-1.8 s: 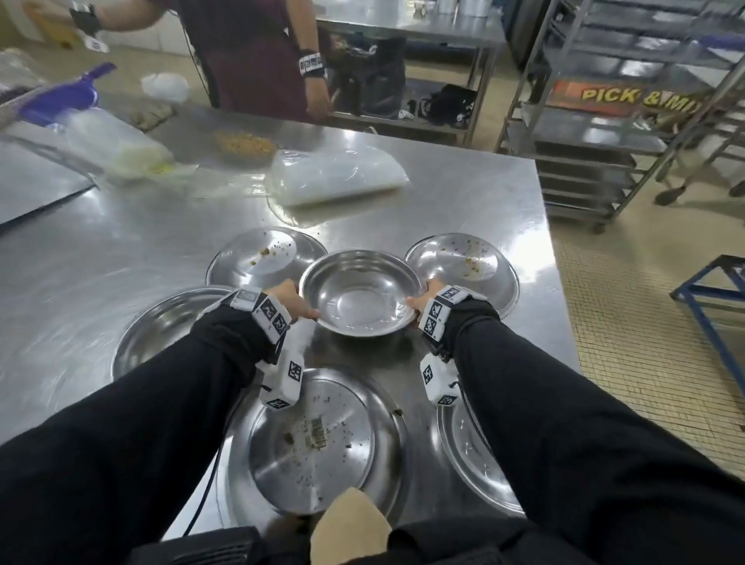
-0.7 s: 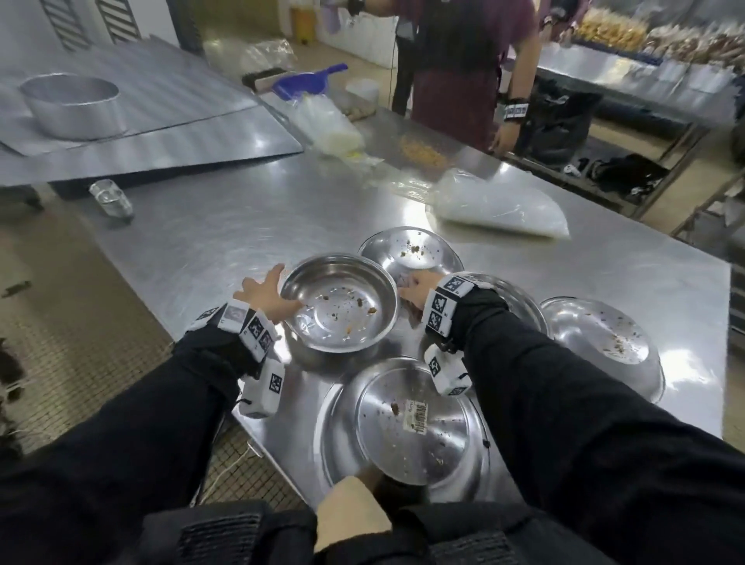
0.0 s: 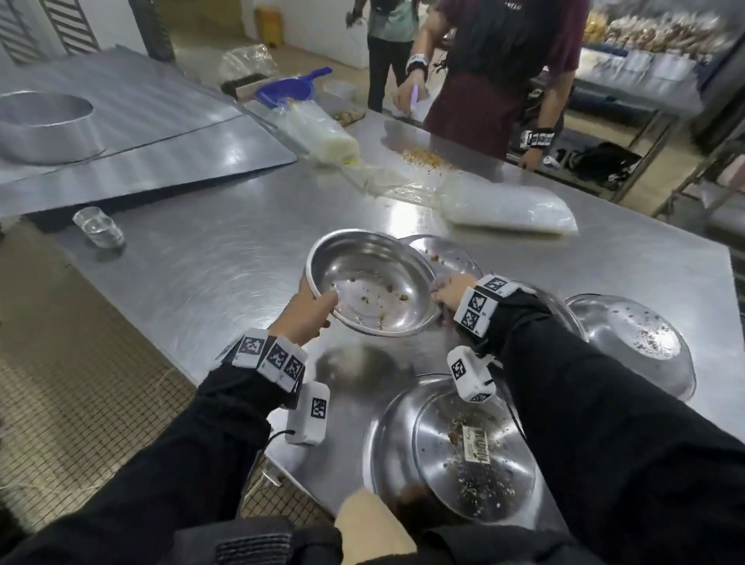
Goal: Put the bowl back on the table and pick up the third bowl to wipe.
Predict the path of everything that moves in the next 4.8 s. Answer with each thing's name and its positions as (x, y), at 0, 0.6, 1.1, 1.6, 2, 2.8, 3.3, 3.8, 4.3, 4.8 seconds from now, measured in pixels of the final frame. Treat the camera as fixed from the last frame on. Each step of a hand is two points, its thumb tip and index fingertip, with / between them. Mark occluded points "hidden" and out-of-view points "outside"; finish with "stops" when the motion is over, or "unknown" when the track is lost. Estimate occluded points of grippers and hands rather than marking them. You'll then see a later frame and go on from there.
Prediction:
steel bowl with barcode sticker: (372, 282) (722, 343) outside outside outside outside outside outside outside outside
left hand: (337, 295)/(321, 269) (658, 343)/(665, 289) outside outside outside outside outside outside outside outside
right hand: (432, 298)/(432, 293) outside outside outside outside outside outside outside outside outside

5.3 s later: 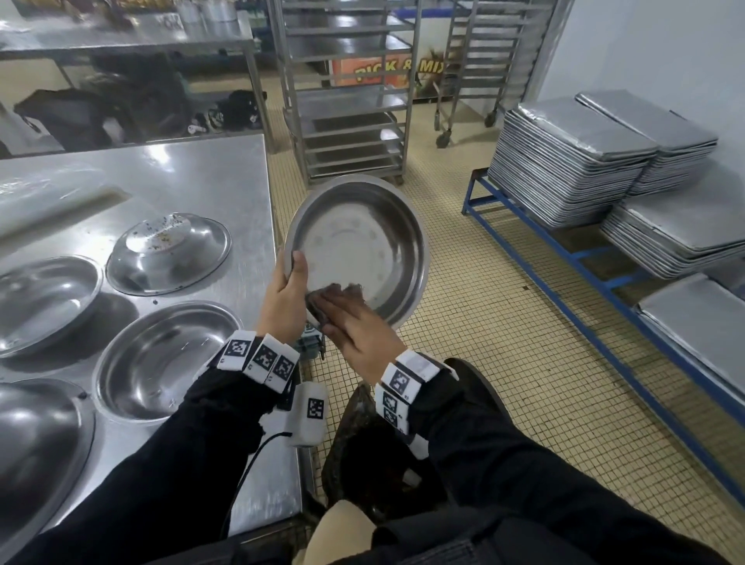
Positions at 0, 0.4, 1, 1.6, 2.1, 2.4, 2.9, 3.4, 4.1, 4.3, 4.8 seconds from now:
steel bowl with barcode sticker: (356, 253) (354, 259) (342, 310) (322, 273) (310, 298) (310, 298) (317, 291) (333, 327) (301, 292) stops
small grey wiping cloth: (335, 299) (337, 309) (400, 283) (399, 290) (287, 340) (329, 329) (351, 310) (396, 298) (383, 301) (282, 329) (292, 334)
left hand: (296, 251)/(302, 241) (303, 256)/(304, 239) (284, 281)/(302, 284) (287, 312)/(283, 297) (262, 301)/(255, 284) (262, 291)/(262, 274) (262, 278)/(270, 266) (278, 291)/(298, 305) (264, 307)/(256, 284) (247, 298)/(256, 287) (241, 286)/(250, 275)
right hand: (327, 325)/(319, 299) (329, 328)/(323, 307) (391, 287)/(407, 262) (392, 287)/(392, 284) (294, 348)/(293, 326) (317, 358)/(316, 337) (334, 342)/(336, 312) (389, 291)/(389, 288) (375, 302)/(379, 281) (277, 356)/(266, 326) (285, 360)/(279, 337)

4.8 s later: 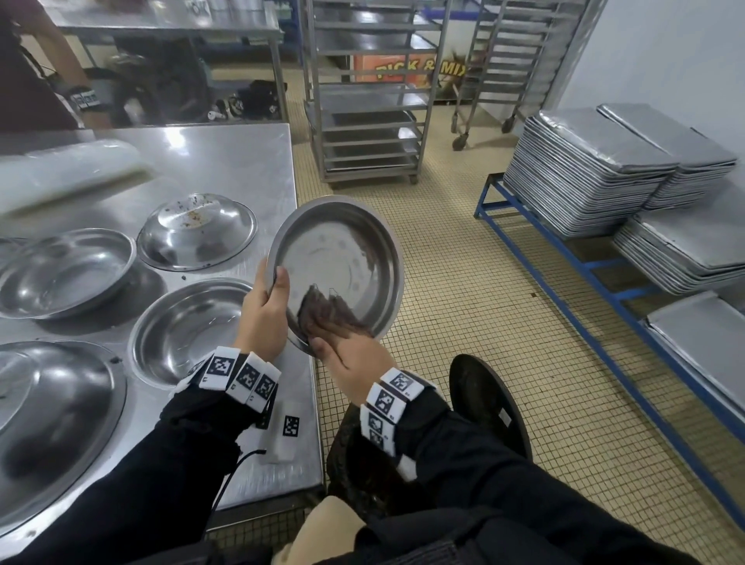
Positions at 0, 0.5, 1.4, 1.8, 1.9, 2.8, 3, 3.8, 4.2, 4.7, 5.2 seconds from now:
steel bowl with barcode sticker: (335, 276) (347, 296) (330, 264) (330, 276) (330, 274) (343, 313) (345, 315) (355, 306) (354, 278) (350, 293) (360, 301)
small grey wiping cloth: (324, 313) (415, 252) (399, 307) (306, 311) (309, 310) (383, 250) (394, 283) (418, 285) (418, 298) (424, 292) (436, 299)
left hand: (283, 262)/(289, 253) (292, 276)/(310, 289) (290, 285)/(283, 267) (280, 261)/(280, 258) (278, 253)/(281, 249) (286, 279)/(304, 297) (283, 278)/(303, 295) (291, 286)/(315, 285) (306, 284)/(323, 289) (288, 293)/(305, 286) (290, 281)/(299, 279)
right hand: (317, 337)/(310, 315) (398, 282)/(410, 250) (404, 290)/(396, 290) (306, 337)/(299, 326) (309, 340)/(305, 338) (385, 280)/(384, 244) (389, 271)/(392, 263) (414, 268)/(415, 271) (423, 281)/(427, 282) (425, 270)/(425, 271) (431, 279)/(431, 277)

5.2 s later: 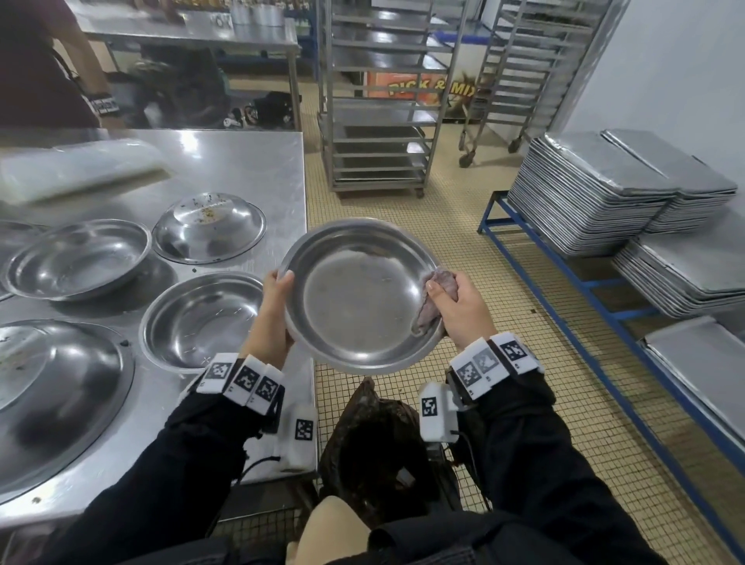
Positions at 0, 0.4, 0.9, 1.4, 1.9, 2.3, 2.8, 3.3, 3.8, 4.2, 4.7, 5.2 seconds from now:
steel bowl with barcode sticker: (362, 296) (362, 254) (353, 270) (376, 243) (366, 269) (345, 244) (368, 255) (361, 253) (386, 295) (388, 305) (395, 296) (382, 291)
small grey wiping cloth: (434, 298) (422, 288) (427, 278) (431, 284) (439, 269) (416, 319) (388, 249) (370, 321) (421, 300) (454, 279) (408, 266) (399, 299)
left hand: (298, 272)/(305, 273) (322, 285)/(302, 269) (286, 250)/(318, 250) (347, 276)/(329, 266) (309, 266)/(326, 285) (301, 260)/(290, 218) (320, 262)/(319, 224) (317, 265)/(309, 225) (357, 253)/(351, 247) (363, 257)/(361, 275) (353, 259)/(369, 269) (346, 258)/(360, 274)
right hand: (430, 278)/(431, 277) (425, 273)/(432, 274) (430, 260)/(428, 264) (436, 272)/(441, 271) (445, 258)/(441, 257) (414, 306)/(420, 287) (390, 255)/(391, 237) (372, 321)/(364, 308) (419, 296)/(417, 299) (451, 271)/(452, 261) (400, 283)/(413, 244) (397, 314)/(410, 277)

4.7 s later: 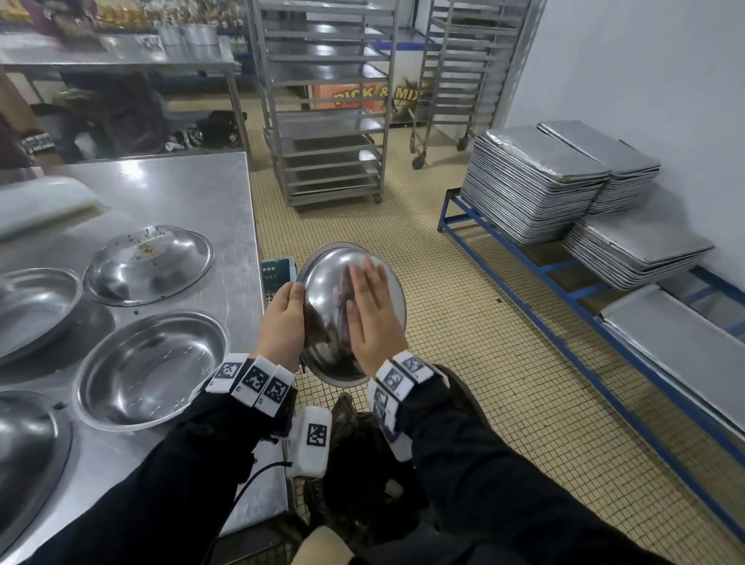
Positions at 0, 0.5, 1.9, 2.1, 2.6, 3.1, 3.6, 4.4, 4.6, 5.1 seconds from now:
steel bowl with barcode sticker: (347, 315) (334, 312) (340, 330) (335, 336) (333, 346) (348, 341) (355, 357) (348, 374) (348, 360) (351, 365)
small grey wiping cloth: (355, 283) (352, 317) (398, 290) (347, 295) (375, 305) (410, 306) (416, 316) (392, 330) (402, 343) (366, 307)
left hand: (299, 283)/(317, 291) (292, 282)/(308, 297) (304, 293)/(316, 308) (307, 294)/(319, 308) (300, 299)/(307, 319) (302, 292)/(311, 314) (311, 313)/(320, 317) (324, 319)/(327, 337) (318, 313)/(321, 334) (322, 310)/(330, 328)
right hand: (350, 301)/(357, 260) (353, 332)/(361, 293) (388, 286)/(397, 280) (354, 301)/(354, 281) (384, 302)/(378, 299) (406, 303)/(408, 296) (412, 317)/(405, 311) (392, 315)/(398, 311) (406, 317)/(416, 321) (369, 329)/(370, 306)

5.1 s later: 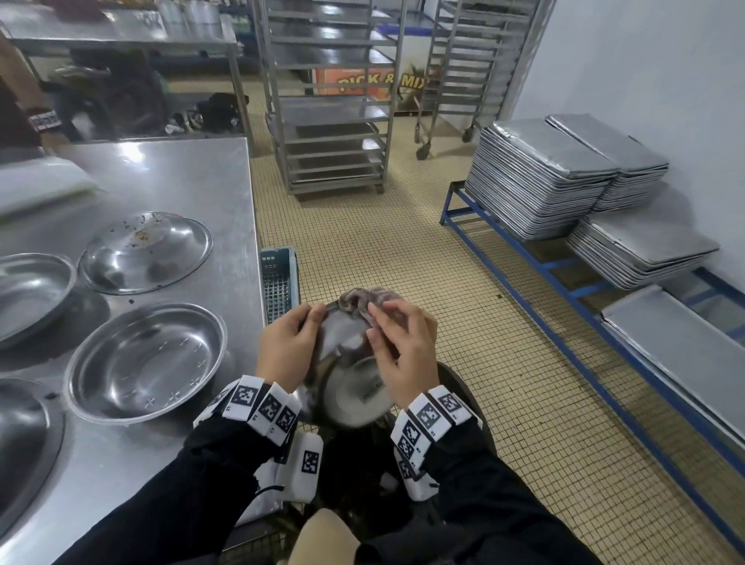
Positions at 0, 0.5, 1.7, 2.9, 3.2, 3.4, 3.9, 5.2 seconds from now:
steel bowl with barcode sticker: (350, 363) (345, 345) (364, 360) (350, 341) (360, 341) (365, 333) (361, 365) (349, 340)
small grey wiping cloth: (367, 305) (394, 303) (411, 302) (383, 285) (418, 290) (413, 293) (398, 303) (400, 284)
left hand: (322, 306)/(329, 325) (302, 293)/(310, 317) (340, 311)/(347, 311) (316, 293)/(327, 319) (316, 286)/(322, 321) (304, 288)/(318, 308) (340, 319)/(342, 321) (316, 288)/(326, 317)
right hand: (369, 329)/(371, 304) (395, 327)/(398, 302) (402, 300)/(400, 304) (380, 311)/(389, 281) (420, 297)/(415, 285) (443, 319)/(428, 320) (393, 307)/(390, 309) (404, 295)/(407, 274)

